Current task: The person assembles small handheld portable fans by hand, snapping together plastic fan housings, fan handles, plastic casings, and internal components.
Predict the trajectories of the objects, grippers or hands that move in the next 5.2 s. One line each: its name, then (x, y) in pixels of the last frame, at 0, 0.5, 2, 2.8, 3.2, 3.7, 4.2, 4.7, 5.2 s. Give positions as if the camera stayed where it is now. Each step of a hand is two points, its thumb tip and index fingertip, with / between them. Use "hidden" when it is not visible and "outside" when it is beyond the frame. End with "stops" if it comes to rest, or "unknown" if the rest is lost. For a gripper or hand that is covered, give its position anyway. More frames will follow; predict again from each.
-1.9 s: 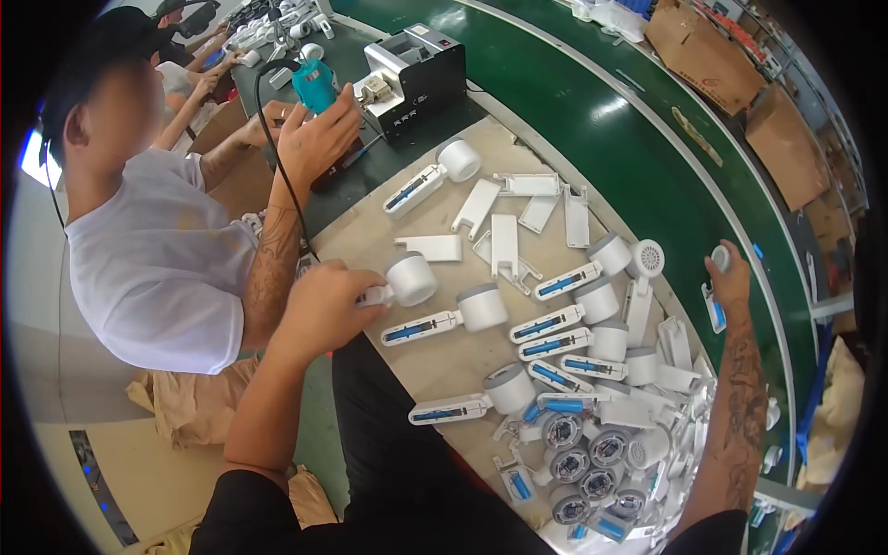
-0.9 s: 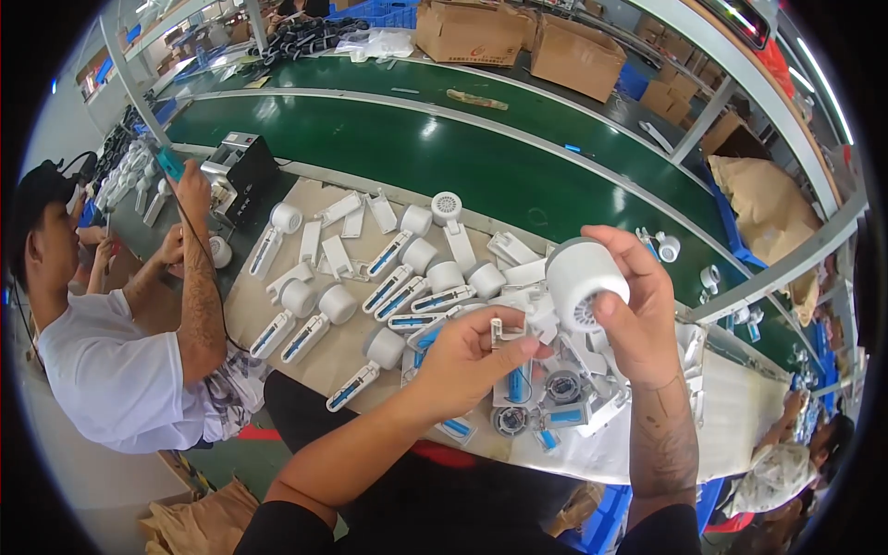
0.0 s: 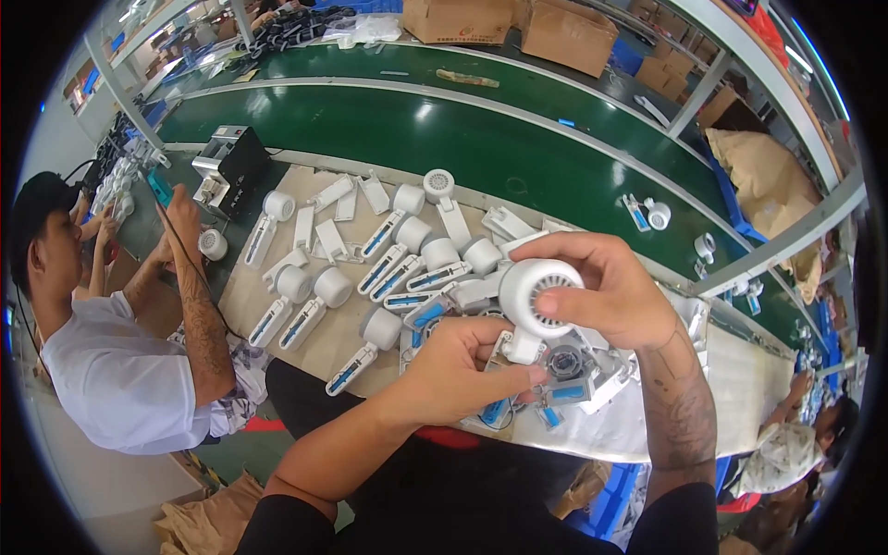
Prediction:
white handheld fan: (531, 316) (423, 315) (423, 296) (257, 288) stops
white handheld fan: (649, 215) (649, 215) (649, 215) (621, 196) (621, 191) (593, 293) (613, 295) (603, 328) (506, 321)
left hand: (537, 374)/(543, 354) (445, 337)/(449, 314) (435, 316)/(443, 293) (251, 312)/(243, 296) (309, 276)/(313, 263) (510, 301)/(537, 312) (526, 342)/(534, 334) (533, 385)/(537, 378) (473, 371)/(483, 350)
right hand: (539, 303)/(518, 258) (608, 247)/(607, 239) (480, 365)/(483, 360) (615, 202)/(635, 187) (617, 207)/(632, 190) (585, 320)/(595, 266) (562, 338)/(573, 260) (559, 363)/(544, 305) (614, 306)/(622, 287)

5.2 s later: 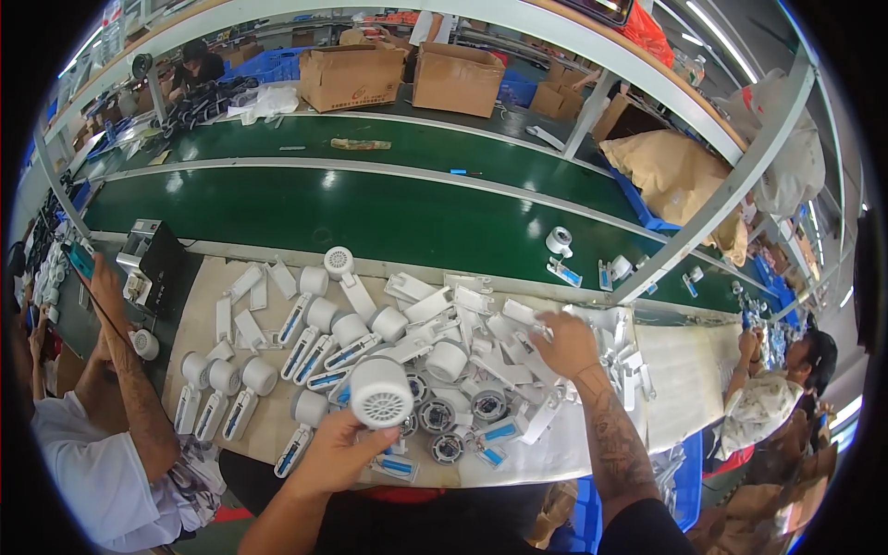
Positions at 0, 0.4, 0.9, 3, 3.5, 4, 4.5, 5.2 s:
white handheld fan: (380, 402) (343, 405) (369, 386) (300, 367) (174, 291) (196, 312) (193, 320) (193, 320)
white handheld fan: (559, 253) (559, 253) (559, 253) (559, 253) (559, 253) (559, 253) (480, 226) (447, 297)
white plastic handle cover: hidden (547, 330) (471, 374) (346, 387) hidden hidden hidden hidden
left hand: (396, 434)/(402, 414) (363, 421)/(361, 403) (378, 396)/(393, 390) (311, 372)/(318, 370) (185, 315)/(172, 309) (192, 322)/(176, 317) (198, 446)/(205, 449) (421, 343)/(452, 342)
right hand: (528, 340)/(533, 319) (542, 339)/(551, 318) (496, 387)/(474, 354) (427, 453)/(433, 462) (532, 402)/(539, 415) (537, 272)/(546, 244) (484, 235)/(494, 210) (466, 315)/(485, 267)

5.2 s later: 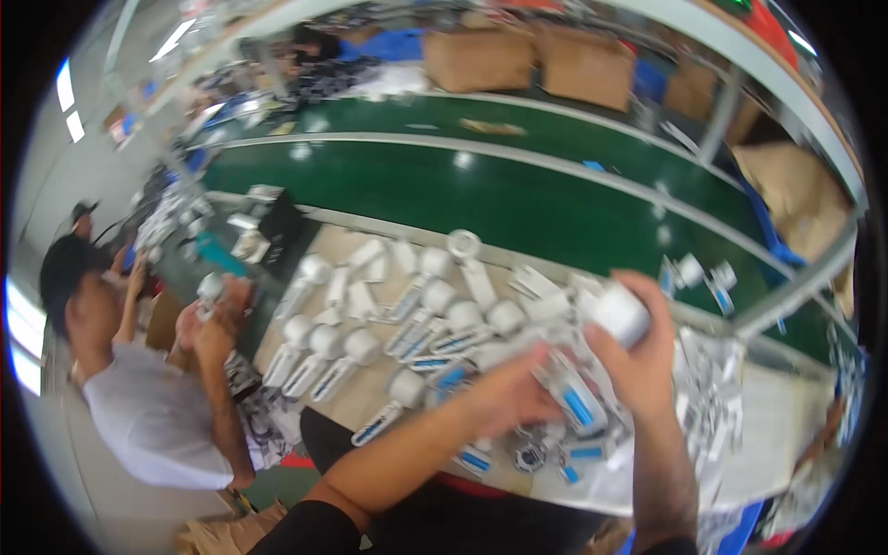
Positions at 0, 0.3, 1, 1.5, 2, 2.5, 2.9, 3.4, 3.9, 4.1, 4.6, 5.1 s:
white handheld fan: (599, 340) (491, 479) (532, 418) (554, 412) (559, 414) (572, 426) (527, 401) (455, 393) (389, 387) (410, 381) (456, 374) (479, 363)
white handheld fan: hidden hidden hidden hidden hidden hidden hidden (681, 372) (803, 419) (805, 426) (787, 430) (787, 430)
white plastic handle cover: hidden hidden hidden hidden hidden hidden hidden hidden hidden hidden (687, 361) (603, 395)
left hand: (549, 349)/(579, 354) (532, 421)/(539, 419) (478, 383)/(509, 385) (523, 415)/(535, 397) (531, 423)/(537, 413) (550, 450)/(557, 436) (515, 427)/(525, 418) (459, 425)/(463, 403) (378, 397)/(398, 397) (397, 406)/(408, 391) (444, 389)/(461, 380) (480, 368)/(504, 376)
right hand: (600, 331)/(630, 283) (577, 428)/(582, 394) (554, 434)/(566, 378) (557, 443)/(590, 360) (565, 441)/(598, 350) (577, 444)/(572, 371) (634, 357)/(629, 321) (647, 381)/(666, 349) (810, 430)/(808, 425) (792, 405)/(793, 410) (678, 368)/(695, 356) (620, 413)/(622, 412)

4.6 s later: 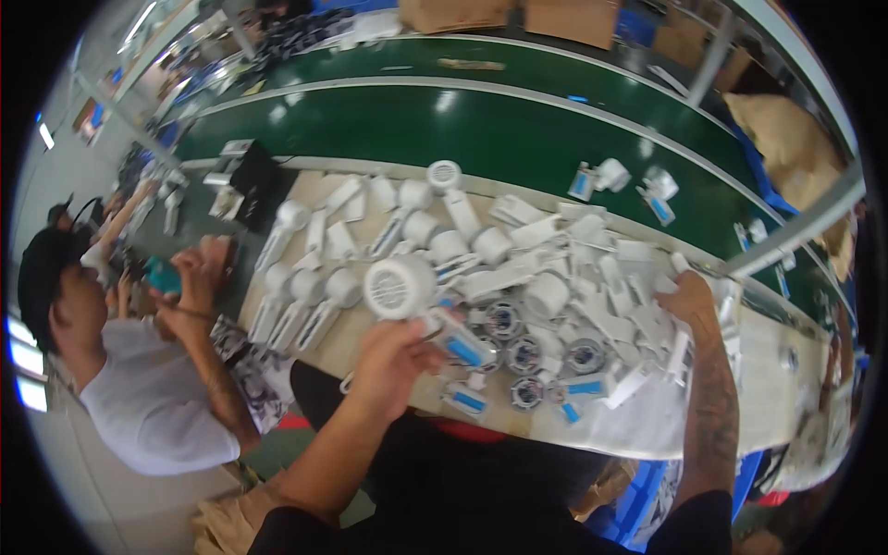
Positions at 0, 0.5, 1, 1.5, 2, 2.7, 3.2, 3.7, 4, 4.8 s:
white handheld fan: (419, 305) (445, 286) (462, 297) (429, 286) (279, 212) (282, 234) stops
white handheld fan: (602, 178) (602, 178) (602, 178) (602, 178) (602, 178) (543, 160) (525, 341) (546, 350) (546, 342) (548, 328)
white plastic handle cover: (669, 287) (582, 315) (509, 335) (469, 331) hidden hidden hidden hidden hidden hidden
left hand: (411, 325)/(429, 315) (445, 297)/(472, 303) (481, 317)/(487, 294) (435, 309)/(446, 295) (284, 236)/(272, 231) (306, 251)/(307, 246) (474, 304)/(540, 343) (508, 347)/(524, 334) (517, 363)/(522, 344) (509, 352)/(513, 325)
right hand: (660, 294)/(677, 282) (603, 333)/(604, 332) (512, 343)/(535, 326) (477, 365)/(479, 364) (628, 267)/(628, 276) (571, 179)/(567, 146) (564, 348)/(558, 305) (571, 352)/(592, 295) (584, 351)/(595, 266) (580, 340)/(628, 233)

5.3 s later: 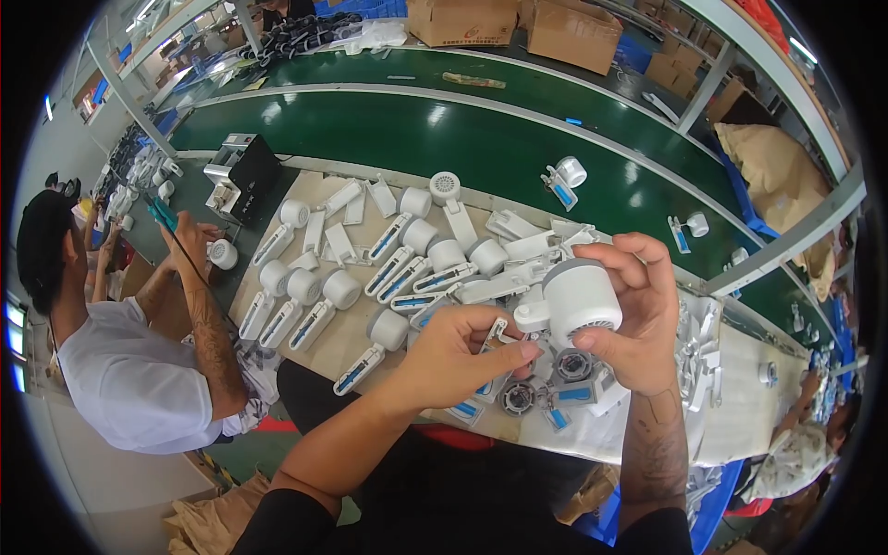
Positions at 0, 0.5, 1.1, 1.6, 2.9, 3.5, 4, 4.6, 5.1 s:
white handheld fan: (555, 316) (555, 345) (410, 318) (436, 292) (266, 181) (278, 201) (289, 218) stops
white handheld fan: (566, 179) (566, 179) (566, 179) (566, 179) (566, 179) (465, 132) (519, 292) (535, 289) (547, 322)
white plastic handle cover: hidden hidden (600, 276) (578, 232) hidden hidden hidden hidden hidden
left hand: (530, 351)/(530, 343) (549, 396)/(550, 375) (425, 341)/(433, 320) (435, 302)/(454, 291) (284, 208)/(273, 208) (321, 195)/(315, 193) (493, 293)/(515, 297) (517, 321)/(525, 299) (534, 353)/(538, 345)
right hand: (573, 344)/(616, 237) (571, 355)/(561, 251) (595, 281)/(604, 272) (597, 247)/(597, 236) (542, 155)/(529, 132) (540, 186)/(541, 151) (567, 329)/(572, 266) (577, 320)/(583, 231) (576, 340)/(554, 257)

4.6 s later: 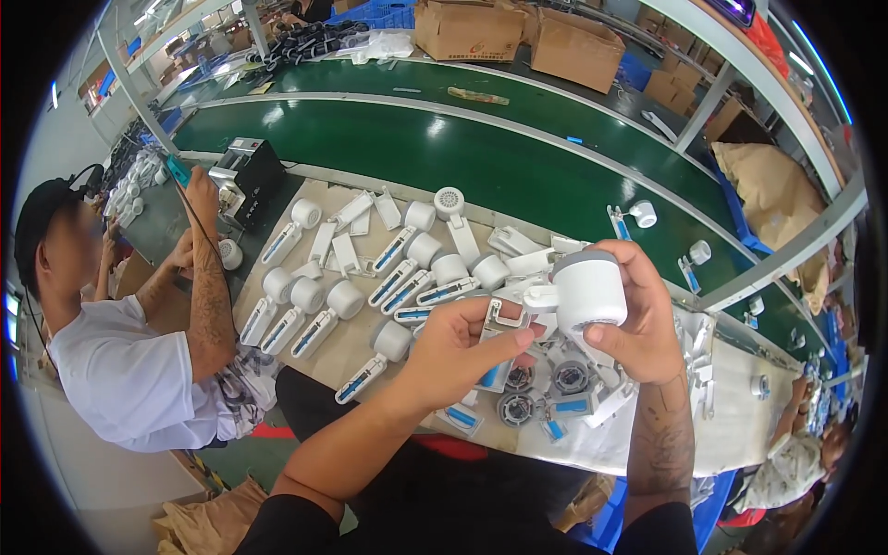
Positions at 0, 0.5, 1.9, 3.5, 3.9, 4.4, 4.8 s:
white handheld fan: (558, 308) (561, 331) (444, 307) (282, 211) (304, 217) (299, 218) (293, 220)
white handheld fan: (634, 216) (634, 216) (634, 216) (634, 216) (576, 184) (586, 187) (582, 294)
left hand: (525, 336)/(533, 315) (539, 367)/(543, 359) (455, 317)/(471, 311) (292, 239)/(278, 237) (300, 235)/(292, 222) (319, 209)/(316, 201) (492, 297)/(549, 322)
right hand: (583, 336)/(590, 252) (581, 355)/(563, 276) (600, 303)/(606, 295) (587, 253)/(588, 246) (592, 213)/(593, 170) (608, 250)/(631, 205) (592, 357)/(601, 279)

